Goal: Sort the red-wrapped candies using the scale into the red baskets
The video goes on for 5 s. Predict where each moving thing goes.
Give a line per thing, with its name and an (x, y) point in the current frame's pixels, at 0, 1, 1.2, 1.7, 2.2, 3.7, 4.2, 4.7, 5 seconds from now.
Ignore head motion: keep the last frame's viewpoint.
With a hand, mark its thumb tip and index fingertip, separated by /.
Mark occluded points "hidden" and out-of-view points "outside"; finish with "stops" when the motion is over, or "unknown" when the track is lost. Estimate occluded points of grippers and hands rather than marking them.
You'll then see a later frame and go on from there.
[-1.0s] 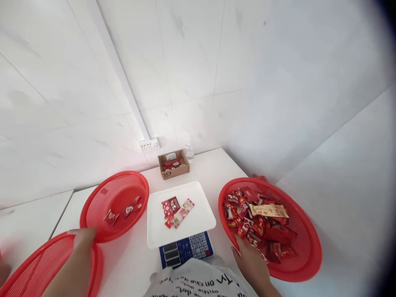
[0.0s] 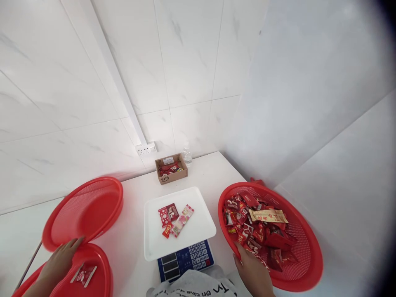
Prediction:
red plastic mesh basket: (71, 279) outside stops
red plastic mesh basket: (84, 213) (115, 205) stops
long pink and white candy packet: (182, 220) (182, 220) (182, 220) (182, 220) (182, 220) (187, 217) (125, 213) (131, 206) (131, 206)
red candy packet with white spots: (164, 216) (164, 214) (164, 213) (139, 214) (107, 216) stops
dark red candy packet: (173, 212) (173, 212) (173, 212) (173, 212) (167, 208) (115, 211) stops
left hand: (67, 259)/(85, 237) (174, 220)/(171, 206) (169, 214)/(169, 206) (137, 198)/(134, 193) (164, 208)/(161, 206) (178, 228)/(181, 220) (134, 211)/(125, 207) (179, 234)/(178, 229) (183, 237)/(183, 233)
right hand: (238, 254)/(235, 244) (237, 255)/(236, 245) (237, 254)/(236, 245) (237, 255)/(236, 245) (238, 255)/(236, 245) (238, 255)/(235, 245) (236, 254)/(235, 243) (239, 243)/(239, 225) (227, 221)/(232, 211)

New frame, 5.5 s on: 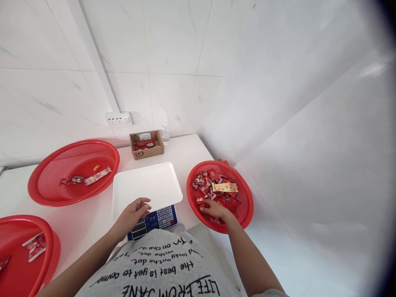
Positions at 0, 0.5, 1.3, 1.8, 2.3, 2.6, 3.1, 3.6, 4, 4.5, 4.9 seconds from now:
white and red candy packet: hidden hidden hidden (157, 205) (141, 192) stops
red candy packet with pale lettering: hidden hidden hidden (166, 193) (157, 193) stops
dark red candy packet: hidden hidden hidden (174, 198) (169, 197) (157, 208) (156, 210) (158, 215) (156, 215) stops
large plain red candy pouch: hidden hidden hidden hidden hidden hidden hidden hidden hidden (206, 198) (173, 212)
left hand: (150, 204)/(151, 202) (150, 207)/(151, 204) (166, 207)/(167, 205) (162, 206)/(162, 201) (148, 209)/(145, 204) (157, 213)/(155, 216) (157, 214)/(156, 214) (159, 221)/(159, 218) (158, 221)/(158, 219) (158, 221)/(158, 219) (164, 217)/(162, 215)
right hand: (202, 207)/(202, 205) (199, 202)/(204, 189) (205, 184)/(204, 185) (169, 192)/(170, 190) (163, 202)/(165, 189) (157, 215)/(153, 199) (199, 202)/(196, 196) (212, 208)/(214, 198) (213, 207)/(214, 200) (213, 197)/(215, 197) (181, 209)/(181, 201)

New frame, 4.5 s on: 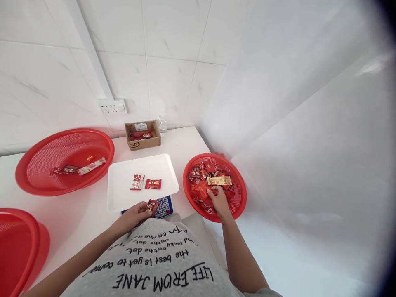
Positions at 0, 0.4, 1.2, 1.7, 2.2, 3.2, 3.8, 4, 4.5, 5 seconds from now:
dark red candy packet: (152, 205) (152, 203) (144, 202) (139, 202) (142, 203) (141, 203) stops
large plain red candy pouch: (202, 190) (169, 203) (150, 172) (147, 175) stops
long gold snack packet: (219, 181) (219, 181) (219, 181) (219, 181) (219, 181) (217, 182) (213, 188) (213, 189) hidden hidden
left hand: (154, 211)/(154, 209) (159, 208)/(158, 205) (146, 181)/(144, 184) (150, 203)/(146, 202) (153, 205)/(149, 204) (151, 207)/(147, 204) (152, 208)/(147, 206) stops
right hand: (208, 189)/(211, 189) (177, 199)/(177, 192) (175, 200)/(174, 194) (204, 186)/(207, 179) (214, 182)/(214, 179) (209, 180)/(212, 177) (210, 189)/(210, 186) (210, 186)/(209, 185) (198, 183)/(197, 180) (193, 188)/(192, 191)

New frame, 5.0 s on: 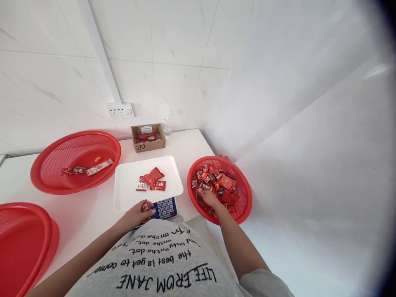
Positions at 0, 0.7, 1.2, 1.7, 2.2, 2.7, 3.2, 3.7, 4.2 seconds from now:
dark red candy packet: (147, 206) (145, 206) (147, 207) (148, 207) (146, 205) (143, 195) (147, 194) hidden hidden
pinkish red patterned candy packet: hidden hidden hidden (212, 194) (215, 197) (208, 199) (206, 201) (205, 200) hidden
left hand: (158, 210)/(153, 208) (154, 210)/(151, 208) (156, 210)/(152, 209) (157, 211)/(154, 209) (157, 206)/(151, 207) (145, 200)/(143, 191) (145, 197)/(148, 193) (156, 189)/(156, 175) (158, 189)/(157, 176)
right hand: (198, 190)/(197, 193) (199, 186)/(202, 180) (207, 191)/(205, 188) (214, 190)/(214, 190) (219, 189)/(219, 191) (206, 195)/(206, 196) (203, 196)/(203, 197) (202, 197)/(202, 197) (200, 201)/(198, 200)

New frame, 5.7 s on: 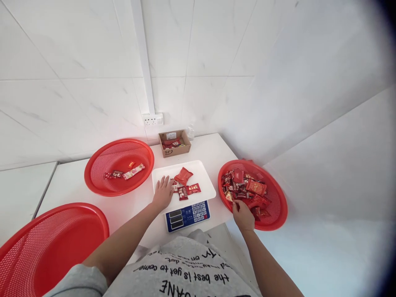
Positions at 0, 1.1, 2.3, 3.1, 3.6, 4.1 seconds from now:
left hand: (171, 188)/(174, 180) (194, 183)/(192, 174) (184, 192)/(183, 177) outside/(245, 277) unknown

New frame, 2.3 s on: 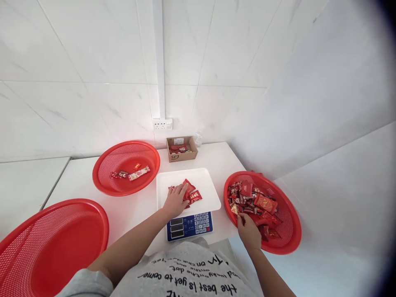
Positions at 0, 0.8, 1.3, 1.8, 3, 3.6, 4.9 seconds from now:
red plastic mesh basket: (53, 249) (53, 249) (53, 249) (53, 249) (17, 269) (9, 265) (105, 172)
red plastic mesh basket: (126, 167) (126, 167) (126, 167) (126, 167) (119, 191) (31, 258) (31, 258)
left hand: (187, 200)/(187, 184) outside unknown

